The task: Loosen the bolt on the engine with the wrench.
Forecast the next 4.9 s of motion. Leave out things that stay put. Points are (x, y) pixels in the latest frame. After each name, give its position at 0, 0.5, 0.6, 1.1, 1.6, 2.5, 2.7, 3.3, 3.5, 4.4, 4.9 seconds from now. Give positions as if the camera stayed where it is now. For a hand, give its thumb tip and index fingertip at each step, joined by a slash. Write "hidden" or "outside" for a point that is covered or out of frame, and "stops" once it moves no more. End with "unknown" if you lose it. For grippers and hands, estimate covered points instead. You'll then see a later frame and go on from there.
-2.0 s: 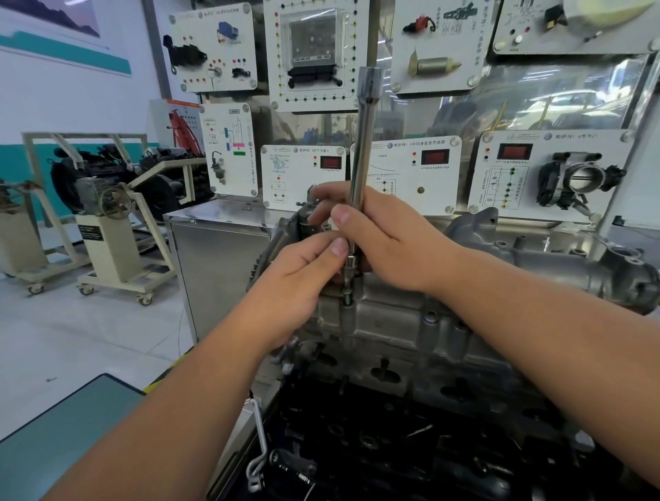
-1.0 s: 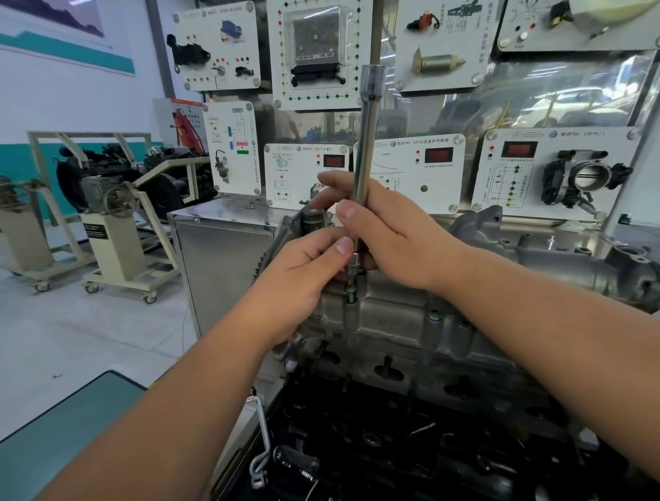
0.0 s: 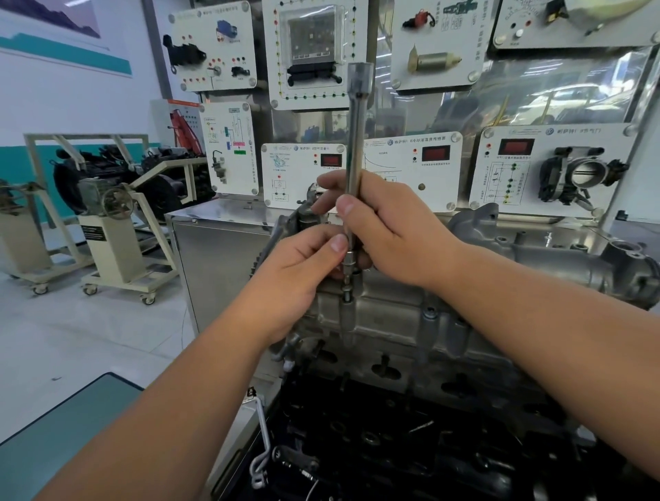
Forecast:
left hand: (346, 232)/(369, 234) (356, 236)/(374, 229) (362, 243)/(373, 218) (358, 243)/(369, 225) (360, 249)/(367, 227) (360, 252)/(373, 231) (346, 231)/(372, 227) (351, 235)/(370, 233) (357, 242)/(372, 228) (349, 238)/(366, 228) (353, 238)/(371, 231)
right hand: (340, 194)/(321, 184) (329, 203)/(315, 194) (325, 205)/(320, 184) (326, 213)/(311, 201) (324, 210)/(320, 189) (324, 209)/(316, 189) (332, 199)/(316, 192) (335, 196)/(321, 195) (334, 199)/(316, 187) (334, 202)/(313, 204) (332, 203)/(309, 199)

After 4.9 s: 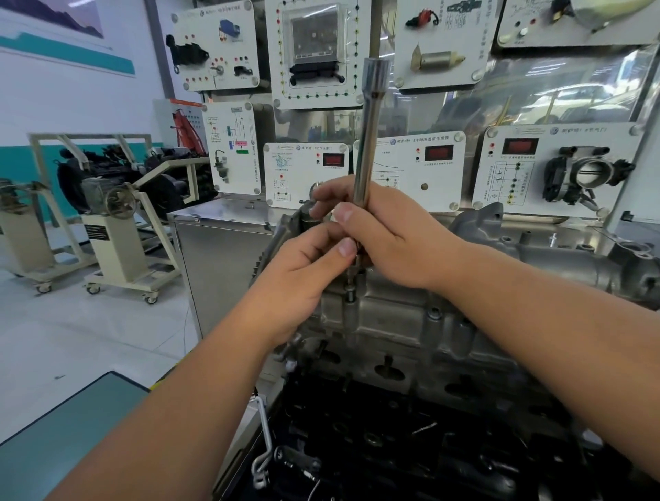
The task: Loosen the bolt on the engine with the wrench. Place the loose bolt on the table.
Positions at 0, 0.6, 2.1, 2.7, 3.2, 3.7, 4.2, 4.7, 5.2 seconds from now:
long steel socket wrench: (363, 171) (284, 155) hidden hidden hidden (317, 182) (351, 172) (450, 195) (446, 193)
long dark engine bolt: (351, 295) (350, 296) outside hidden hidden hidden hidden hidden hidden
left hand: (357, 238)/(376, 231) (318, 213)/(333, 220) (390, 209)/(395, 224) unknown
right hand: (336, 203)/(313, 198) (321, 284)/(332, 242) outside unknown

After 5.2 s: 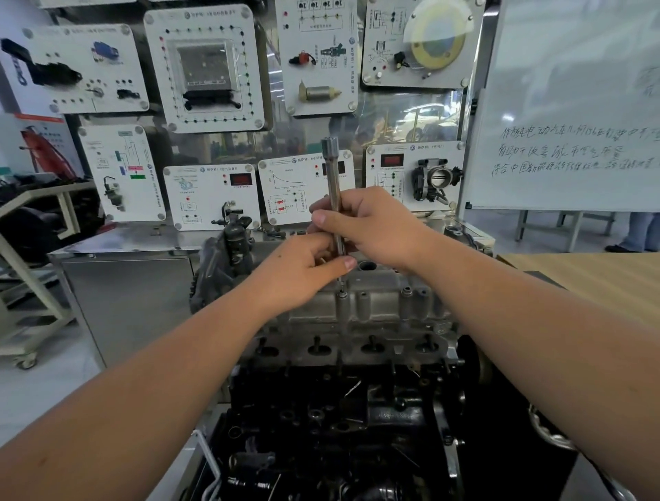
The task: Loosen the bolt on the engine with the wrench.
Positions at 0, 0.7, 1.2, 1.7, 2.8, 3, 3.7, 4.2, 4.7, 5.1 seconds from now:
long steel socket wrench: (335, 209) (342, 209) (342, 214) (343, 216) (338, 219) (337, 225) (343, 265) (335, 216) (340, 217) (339, 223)
left hand: (351, 258)/(329, 270) (350, 257)/(339, 266) (353, 264)/(337, 272) (345, 259)/(349, 269) (345, 243)/(357, 257) (350, 243)/(354, 258) (345, 244)/(350, 253) (342, 240)/(352, 253) (341, 243)/(356, 253) (340, 237)/(363, 249)
right hand: (315, 215)/(310, 218) (323, 195)/(320, 196) (318, 199)/(320, 199) (344, 174)/(330, 168) (325, 140)/(330, 172) (329, 143)/(326, 171) (336, 133)/(332, 168) (323, 147)/(322, 168) (326, 144)/(332, 156) (337, 134)/(337, 160)

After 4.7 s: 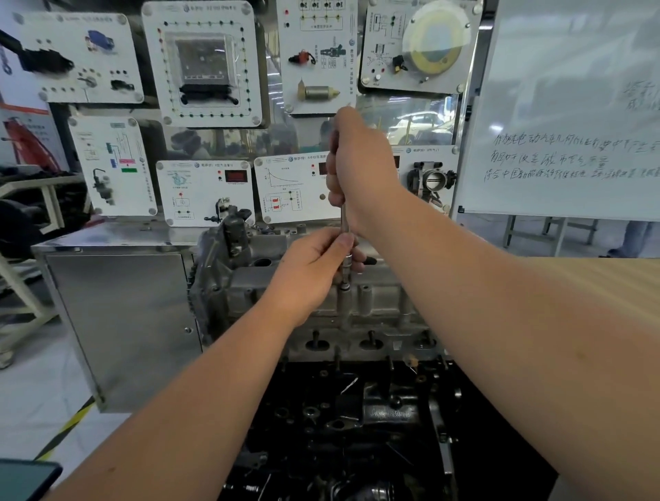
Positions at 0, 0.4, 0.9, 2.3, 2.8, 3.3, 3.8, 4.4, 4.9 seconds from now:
left hand: (345, 235)/(358, 245) (344, 229)/(366, 242) (360, 232)/(355, 250) (346, 235)/(367, 250) (360, 235)/(358, 249) (352, 234)/(357, 247) (344, 231)/(360, 247) (352, 231)/(358, 249) (350, 233)/(368, 243)
right hand: (334, 134)/(340, 146) (345, 125)/(345, 150) (340, 131)/(338, 153) (332, 119)/(342, 161) (342, 117)/(337, 143) (334, 132)/(331, 144) (328, 128)/(341, 145) (334, 130)/(343, 148) (340, 119)/(350, 150)

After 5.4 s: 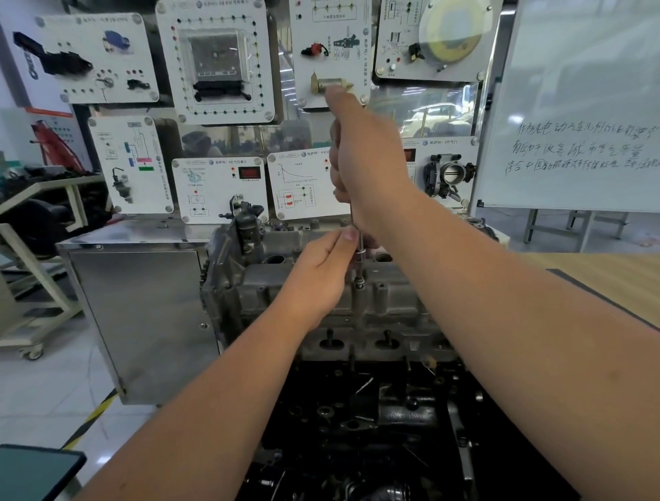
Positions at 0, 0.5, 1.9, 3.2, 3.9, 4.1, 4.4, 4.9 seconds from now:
long steel socket wrench: (353, 210) (356, 217) (359, 180) (368, 192) (366, 194) (358, 193) (367, 195) (360, 195)
left hand: (355, 223)/(379, 238) (369, 232)/(374, 248) (362, 233)/(371, 242) (368, 235)/(369, 236) (356, 231)/(378, 238) (365, 231)/(374, 239) (365, 227)/(384, 236) (379, 231)/(373, 245)
right hand: (330, 94)/(351, 137) (349, 122)/(345, 155) (346, 171)/(368, 116) (371, 103)/(376, 163) (353, 105)/(362, 138) (344, 109)/(343, 147) (365, 98)/(377, 145) (361, 89)/(358, 142)

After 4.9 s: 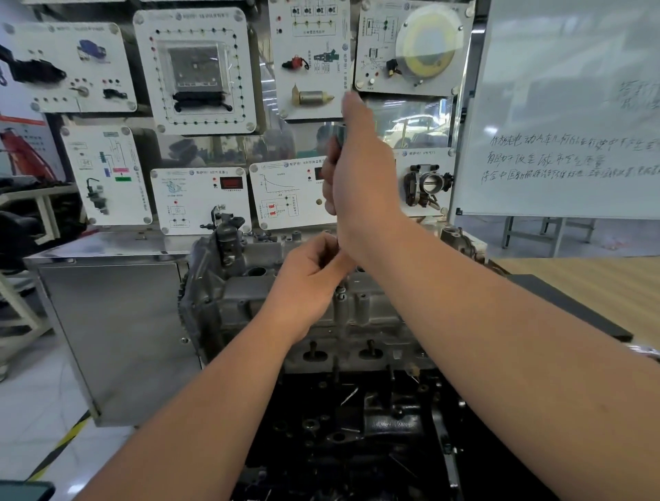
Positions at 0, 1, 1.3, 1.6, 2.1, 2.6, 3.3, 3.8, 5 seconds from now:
left hand: (359, 242)/(354, 255) (338, 242)/(361, 250) (355, 243)/(349, 256) (354, 241)/(351, 252) (357, 245)/(342, 259) (348, 241)/(363, 245) (342, 245)/(362, 252) (348, 239)/(352, 256) (350, 250)/(342, 265)
right hand: (338, 105)/(336, 156) (326, 120)/(345, 150) (339, 124)/(332, 145) (337, 117)/(341, 154) (329, 128)/(315, 144) (333, 120)/(340, 145) (319, 118)/(338, 150) (305, 110)/(326, 144) (322, 179)/(340, 175)

